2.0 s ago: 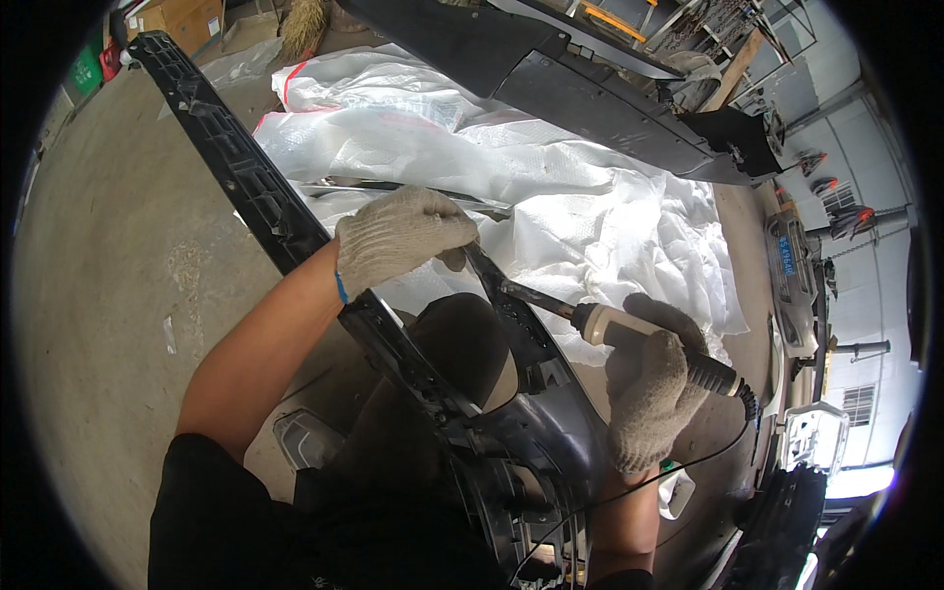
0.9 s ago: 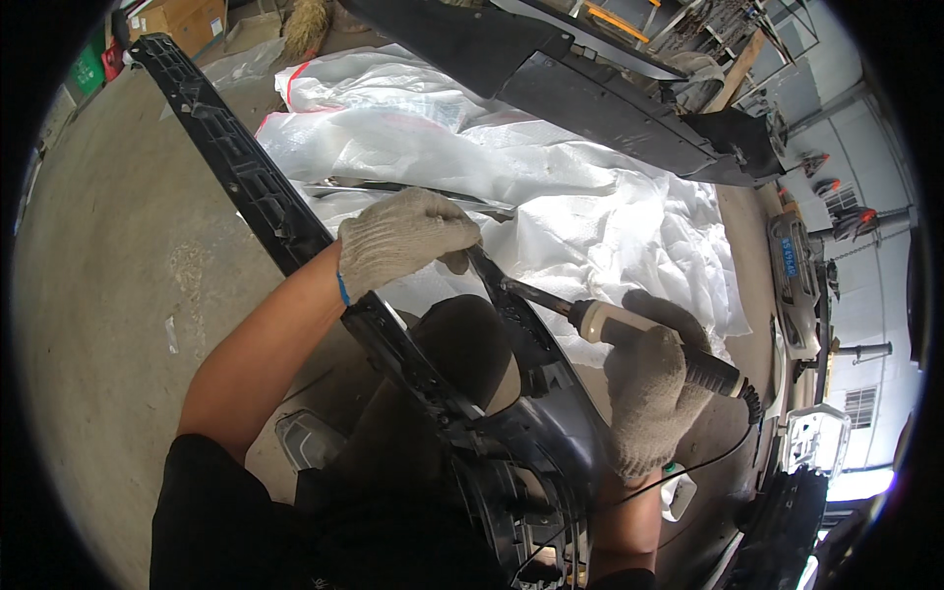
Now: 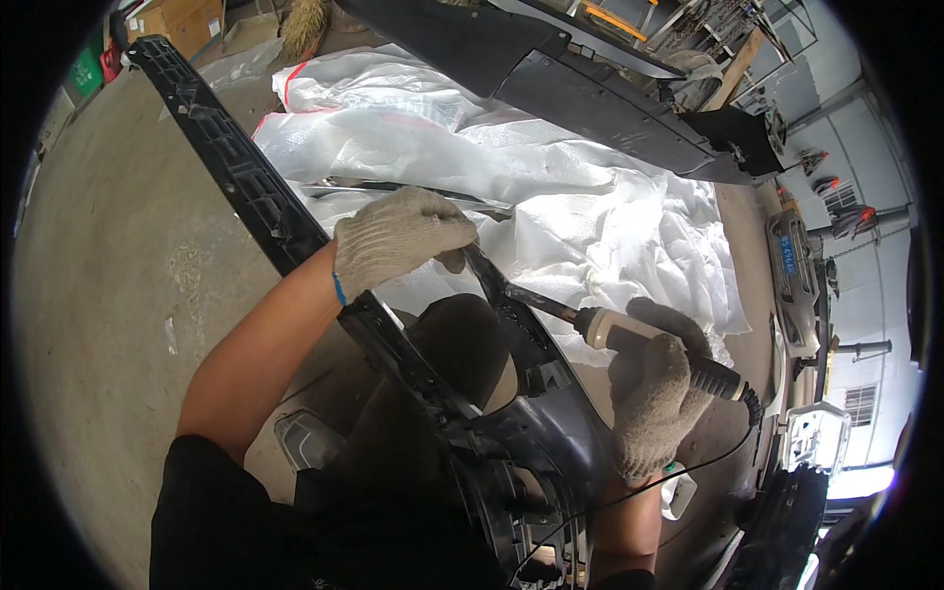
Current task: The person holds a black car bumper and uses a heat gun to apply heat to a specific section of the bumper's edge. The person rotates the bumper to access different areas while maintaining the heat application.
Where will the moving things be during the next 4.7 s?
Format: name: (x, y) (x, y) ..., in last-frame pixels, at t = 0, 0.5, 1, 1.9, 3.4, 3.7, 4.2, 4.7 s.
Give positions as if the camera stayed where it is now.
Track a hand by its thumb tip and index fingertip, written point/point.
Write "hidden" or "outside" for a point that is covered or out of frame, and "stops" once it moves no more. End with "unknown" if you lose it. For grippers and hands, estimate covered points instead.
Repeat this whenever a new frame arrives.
beige and black corded heat tool: (630, 335) (627, 333) (624, 332) (640, 346) (620, 332) (621, 332) (625, 369) (605, 369)
right hand: (661, 333)/(645, 312) (658, 328)/(642, 309) (654, 329)/(639, 309) (679, 348)/(653, 322) (651, 333)/(636, 306) (662, 335)/(642, 305) (655, 384)/(649, 336) (613, 388)/(627, 334)

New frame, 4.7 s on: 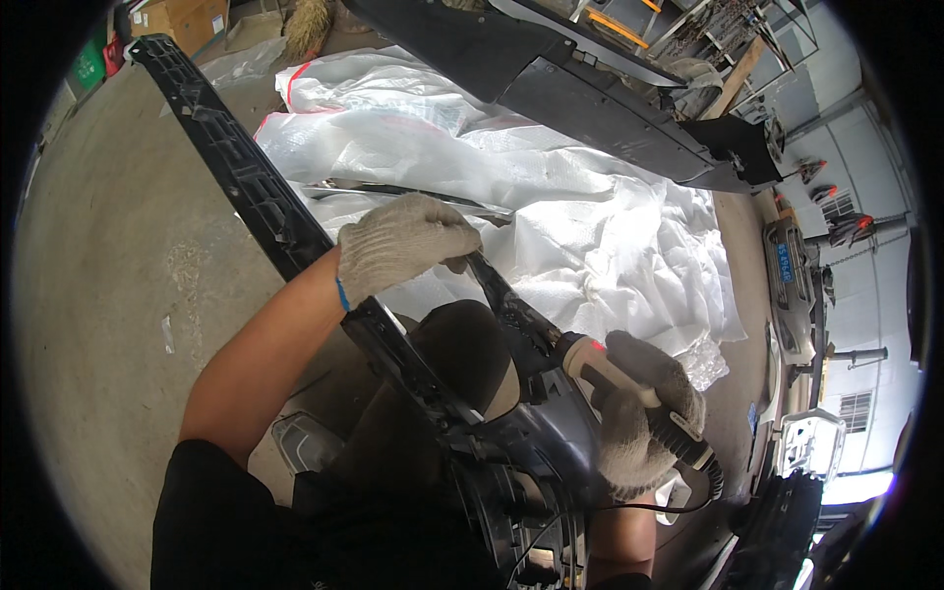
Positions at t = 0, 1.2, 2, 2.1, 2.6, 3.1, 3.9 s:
beige and black corded heat tool: (608, 378) (623, 336) (614, 331) (612, 327) (634, 357) (619, 311) (634, 336)
right hand: (616, 396)/(628, 343) (649, 333)/(636, 312) (634, 332)/(626, 305) (636, 328)/(630, 300) (663, 351)/(650, 327) (646, 301)/(633, 283) (665, 330)/(654, 305)

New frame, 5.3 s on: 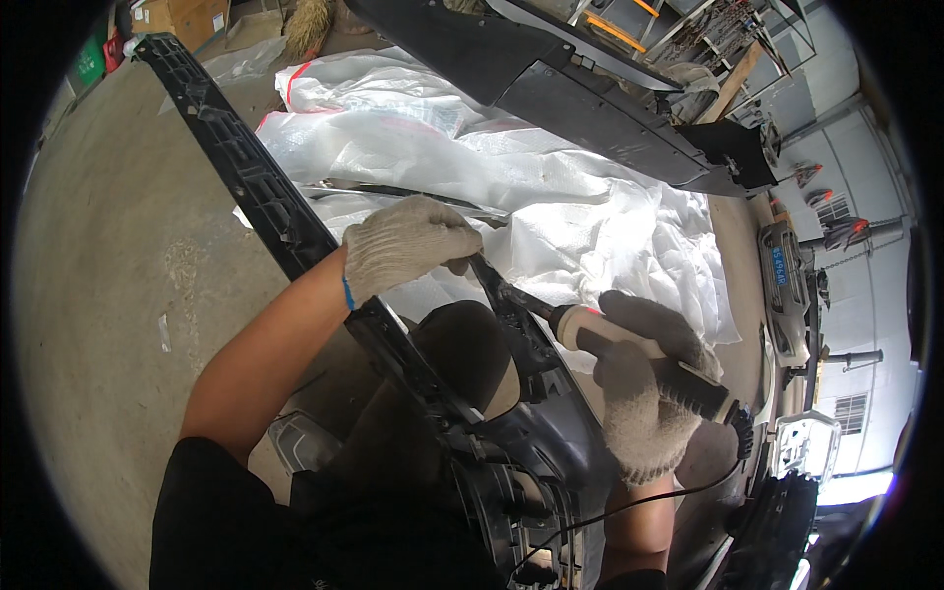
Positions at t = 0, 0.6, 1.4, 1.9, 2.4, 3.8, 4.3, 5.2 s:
beige and black corded heat tool: (609, 338) (643, 389) (608, 337) (603, 324) (620, 346) (626, 317) (626, 302) (676, 381)
right hand: (612, 345)/(617, 310) (651, 390)/(656, 356) (608, 346)/(620, 303) (608, 326)/(614, 293) (634, 345)/(632, 316) (660, 302)/(640, 289) (658, 280)/(639, 276) (715, 356)/(697, 352)

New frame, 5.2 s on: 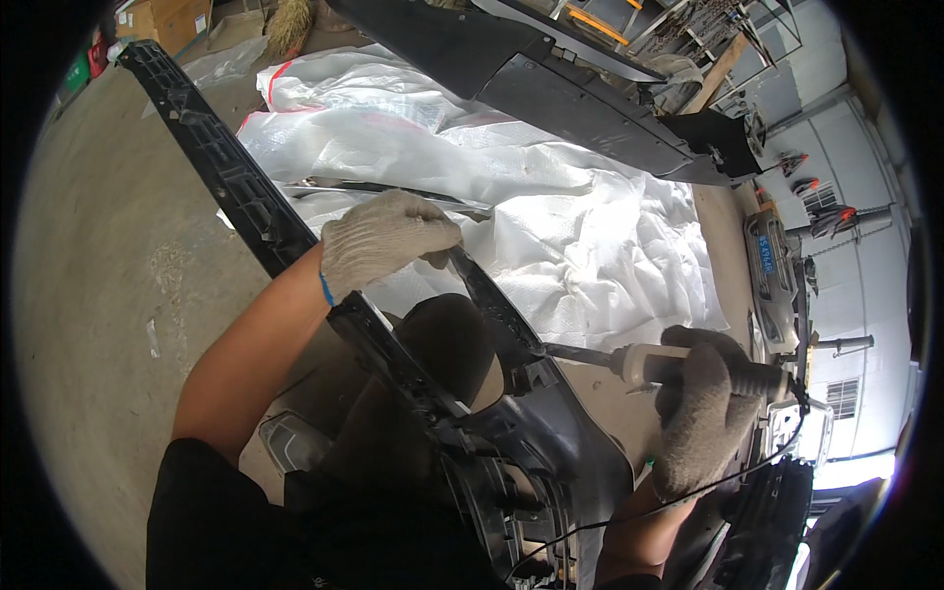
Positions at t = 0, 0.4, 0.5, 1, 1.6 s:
beige and black corded heat tool: (661, 366) (638, 342) (630, 334) (595, 298) (620, 362)
right hand: (699, 339)/(682, 336) (684, 319)/(655, 311) (676, 310)/(646, 302) (622, 282)/(612, 272) (631, 349)/(635, 336)

